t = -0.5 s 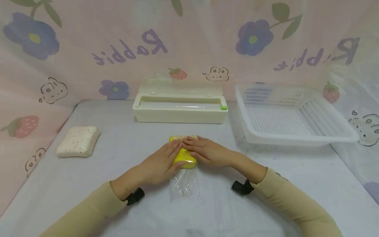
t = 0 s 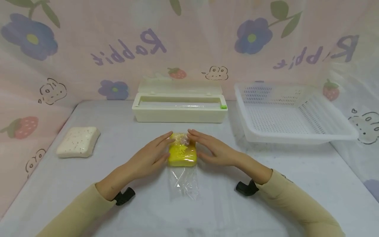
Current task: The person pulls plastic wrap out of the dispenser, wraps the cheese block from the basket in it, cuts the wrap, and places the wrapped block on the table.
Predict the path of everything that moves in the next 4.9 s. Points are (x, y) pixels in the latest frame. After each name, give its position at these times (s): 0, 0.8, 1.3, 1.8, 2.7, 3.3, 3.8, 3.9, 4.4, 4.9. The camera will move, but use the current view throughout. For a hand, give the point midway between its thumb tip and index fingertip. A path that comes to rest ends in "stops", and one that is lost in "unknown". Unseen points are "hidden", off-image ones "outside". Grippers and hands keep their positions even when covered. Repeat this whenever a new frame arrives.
yellow cheese block: (182, 151) (182, 151) (182, 151) (182, 151) (182, 151) (182, 151) (182, 151) (182, 151) (181, 147) (177, 140)
clear plastic wrap sheet: (184, 171) (183, 166) (182, 158) (182, 152) (182, 150) (183, 149) (183, 150) (183, 149) (182, 147) (177, 140)
left hand: (174, 149) (176, 158) (177, 166) (175, 154) (169, 148) (185, 161) (185, 163) (185, 162) (186, 154) (172, 140)
right hand: (194, 147) (188, 163) (193, 169) (189, 159) (194, 152) (192, 154) (191, 162) (191, 156) (188, 139) (190, 132)

